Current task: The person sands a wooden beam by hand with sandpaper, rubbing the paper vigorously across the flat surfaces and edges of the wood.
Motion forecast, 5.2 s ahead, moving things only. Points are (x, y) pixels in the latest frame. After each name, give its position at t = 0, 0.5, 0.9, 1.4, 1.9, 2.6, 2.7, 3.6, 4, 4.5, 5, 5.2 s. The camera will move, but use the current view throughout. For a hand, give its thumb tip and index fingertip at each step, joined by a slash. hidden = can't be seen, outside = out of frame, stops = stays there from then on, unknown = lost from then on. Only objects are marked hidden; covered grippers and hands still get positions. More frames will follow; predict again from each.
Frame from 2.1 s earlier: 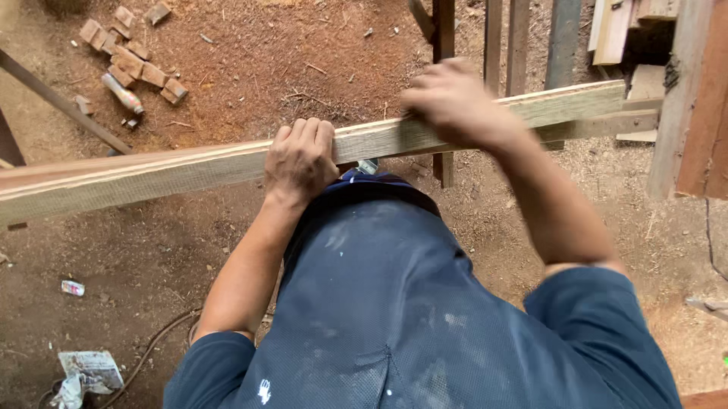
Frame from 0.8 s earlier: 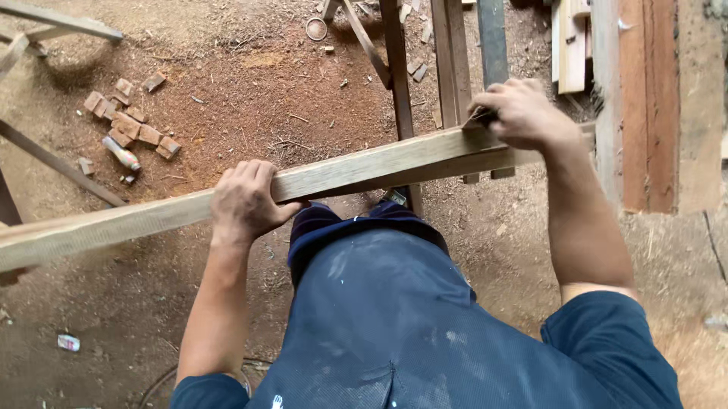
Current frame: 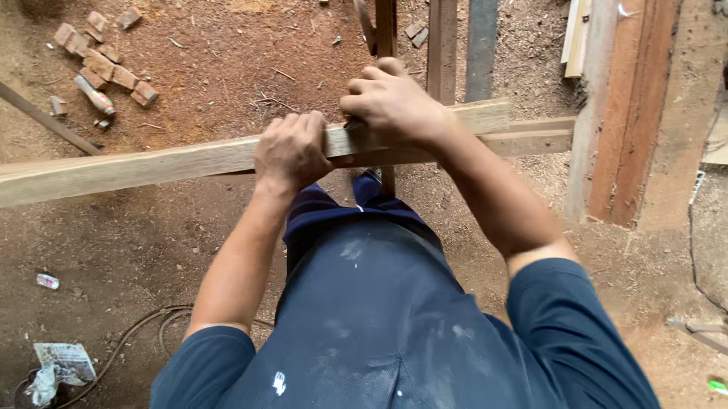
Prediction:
long wooden beam with peeling blue paint: (250, 155) (253, 153) (251, 161) (262, 153) (249, 160) (244, 161) (244, 158) (209, 137) (196, 145) (196, 154) (236, 135) (267, 137)
folded piece of sandpaper: (355, 125) (439, 112) (477, 115) (475, 114) (480, 120) (556, 117) (495, 119) (287, 127) (252, 137) (352, 126) (446, 107) (495, 98)
left hand: (318, 129)/(315, 134) (309, 130)/(310, 140) (311, 136)/(307, 140) (316, 136)/(307, 135) (306, 138)/(308, 142) (334, 165)/(325, 124) (330, 168)/(340, 123) (252, 131)/(229, 124) (250, 136)/(227, 127) (236, 165)/(199, 144) (386, 161)/(380, 92) (420, 132)/(414, 77)
right hand: (364, 116)/(352, 114) (453, 110)/(434, 105) (471, 121)/(464, 113) (480, 115)/(464, 104) (475, 125)/(468, 111) (559, 117)/(560, 105) (508, 118)/(492, 102) (265, 167)/(298, 106) (236, 202)/(245, 140) (338, 169)/(365, 127) (404, 131)/(463, 106) (466, 102)/(513, 87)

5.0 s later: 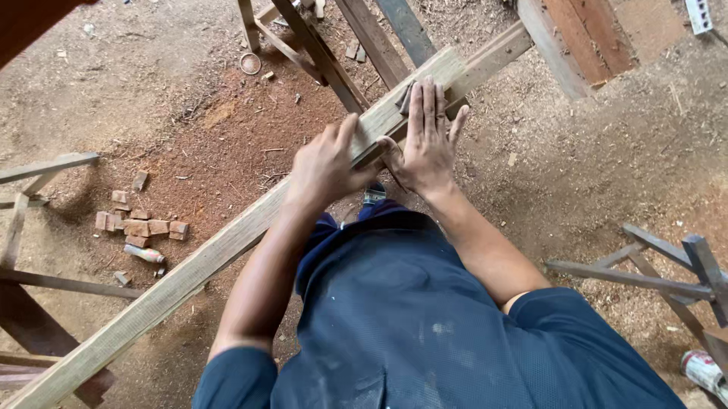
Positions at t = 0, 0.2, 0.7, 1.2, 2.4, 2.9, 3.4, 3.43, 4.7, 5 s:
long wooden beam with peeling blue paint: (248, 229) (273, 216) (273, 215) (266, 215) (260, 226) (214, 254) (219, 254) (219, 253) (222, 272) (229, 254)
folded piece of sandpaper: (409, 99) (450, 63) (431, 35) (450, 51) (422, 69) (436, 70) hidden hidden hidden hidden
left hand: (382, 178)/(345, 123) (399, 135)/(366, 92) (393, 129)/(371, 106) (389, 125)/(370, 110) (369, 185)/(315, 124) (255, 255)/(212, 235) (239, 248)/(202, 262) (233, 246)/(201, 260) (253, 257)/(213, 263) (246, 235)/(226, 246)
right hand: (384, 142)/(424, 88) (424, 84)/(462, 42) (429, 56)/(433, 18) (447, 64)/(450, 31) (399, 116)/(427, 57) (426, 59)/(422, 59) (228, 211)/(227, 184) (221, 226)/(216, 196) (313, 142)/(328, 103) (236, 238)/(230, 204)

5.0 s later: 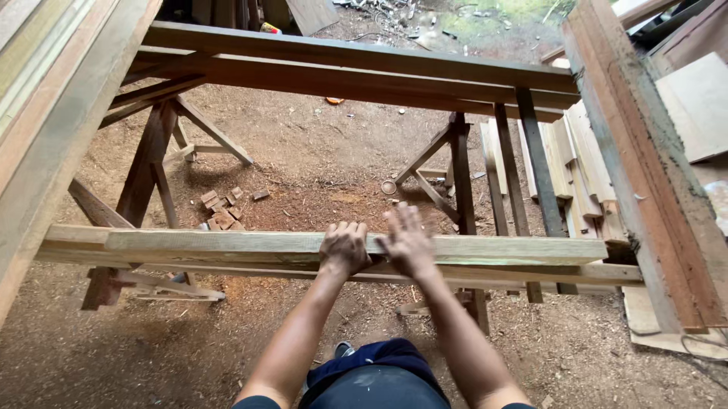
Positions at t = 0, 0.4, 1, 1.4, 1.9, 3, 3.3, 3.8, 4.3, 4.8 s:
left hand: (377, 242)/(358, 238) (388, 259)/(357, 237) (386, 253)/(360, 241) (392, 263)/(364, 244) (392, 258)/(362, 243) (348, 256)/(324, 238) (350, 256)/(324, 236) (349, 253)/(323, 235) (351, 255)/(324, 238) (372, 249)/(365, 216)
right hand: (380, 235)/(389, 215) (445, 227)/(455, 215) (411, 233)/(408, 214) (451, 224)/(455, 217) (499, 233)/(503, 237) (381, 232)/(389, 211) (413, 233)/(426, 207) (334, 239)/(347, 209) (419, 218)/(451, 193) (351, 217)/(372, 187)

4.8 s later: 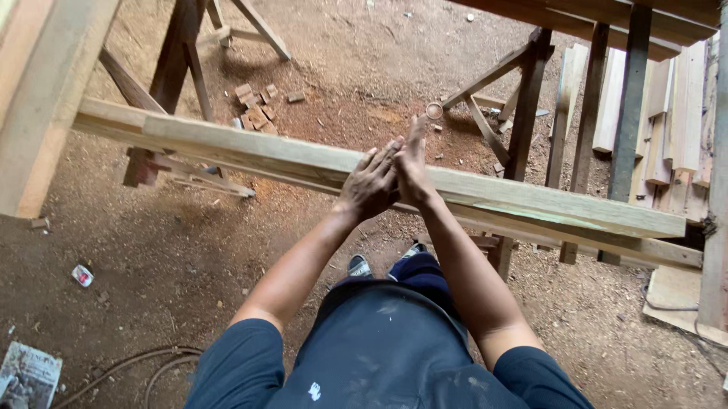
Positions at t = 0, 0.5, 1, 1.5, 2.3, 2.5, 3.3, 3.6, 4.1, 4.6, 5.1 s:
long wooden beam with peeling blue paint: (392, 176) (400, 155) (407, 157) (412, 156) (403, 159) (402, 164) (406, 166) (407, 170) (402, 177) (406, 177) (468, 168)
folded piece of sandpaper: hidden (437, 158) (298, 144) (308, 140) (412, 158) (319, 152) (247, 144) (324, 161) (354, 168) (386, 173) (391, 154)
left hand: (407, 186)/(406, 148) (427, 166)/(428, 155) (304, 139)/(305, 131) (328, 125)/(330, 137) (392, 149)/(395, 145) (323, 137)/(325, 132) (258, 147)/(254, 137) (322, 167)/(328, 158) (343, 177)/(351, 184) (383, 166)/(387, 165) (406, 162)/(393, 150)
right hand: (394, 148)/(420, 115) (437, 188)/(436, 135) (431, 168)/(438, 135) (427, 174)/(445, 144) (446, 178)/(443, 139) (445, 183)/(453, 148) (420, 186)/(431, 152) (418, 190)/(429, 155) (400, 198)/(409, 159) (401, 192)/(412, 141) (396, 166)/(391, 133)

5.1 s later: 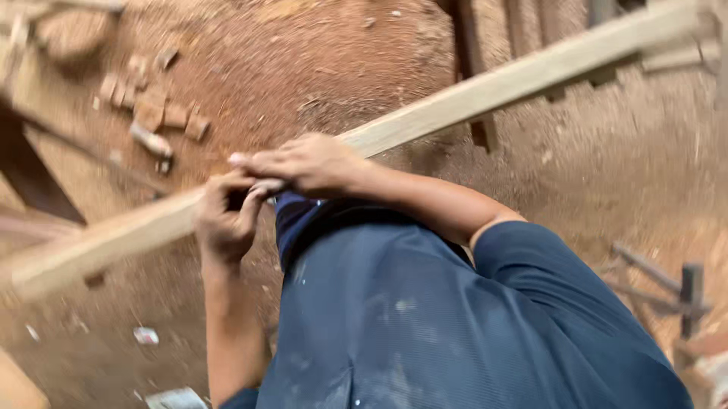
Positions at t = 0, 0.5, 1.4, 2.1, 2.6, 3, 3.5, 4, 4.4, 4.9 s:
long wooden beam with peeling blue paint: (347, 148) (351, 153) (351, 163) (307, 149) (304, 144) (299, 147) (281, 167) (237, 165) stops
folded piece of sandpaper: (248, 182) (351, 113) (381, 94) hidden hidden hidden hidden hidden (318, 141) (433, 111)
left hand: (267, 186)/(249, 175) (295, 195)/(251, 177) (300, 205)/(284, 143) (301, 187)/(266, 123) (301, 185)/(266, 125) (296, 190)/(256, 126) (299, 215)/(270, 129) (344, 173)/(314, 99) (342, 165)/(316, 97) (346, 174)/(315, 102)
right hand: (268, 184)/(233, 158) (360, 118)/(376, 119) (379, 86)/(376, 61) (416, 101)/(471, 63) (401, 92)/(436, 53) (413, 102)/(404, 107) (320, 196)/(336, 124) (358, 154)/(382, 88) (337, 180)/(349, 112) (404, 133)/(436, 85)

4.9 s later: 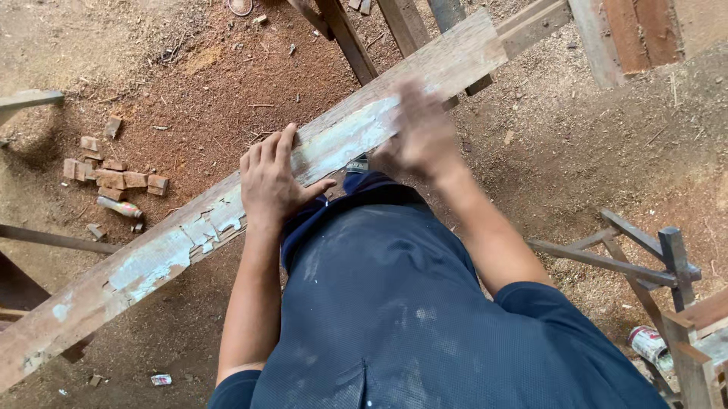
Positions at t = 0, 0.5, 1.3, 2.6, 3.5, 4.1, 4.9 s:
long wooden beam with peeling blue paint: (227, 208) (226, 218) (223, 219) (232, 210) (262, 192) (282, 186) (274, 196)
folded piece of sandpaper: (407, 102) hidden hidden (453, 33) (445, 39) (475, 41) (439, 99)
left hand: (336, 186)/(288, 124) (335, 186)/(288, 128) (334, 188)/(285, 132) (355, 178)/(314, 113) (418, 134)/(401, 59) (423, 141)/(413, 63) (437, 135)/(423, 85)
right hand: (384, 132)/(404, 74) (398, 117)/(433, 64) (368, 153)/(366, 88) (440, 38)/outside (426, 56)/(453, 7) (455, 79)/(483, 14) (453, 107)/(433, 84)

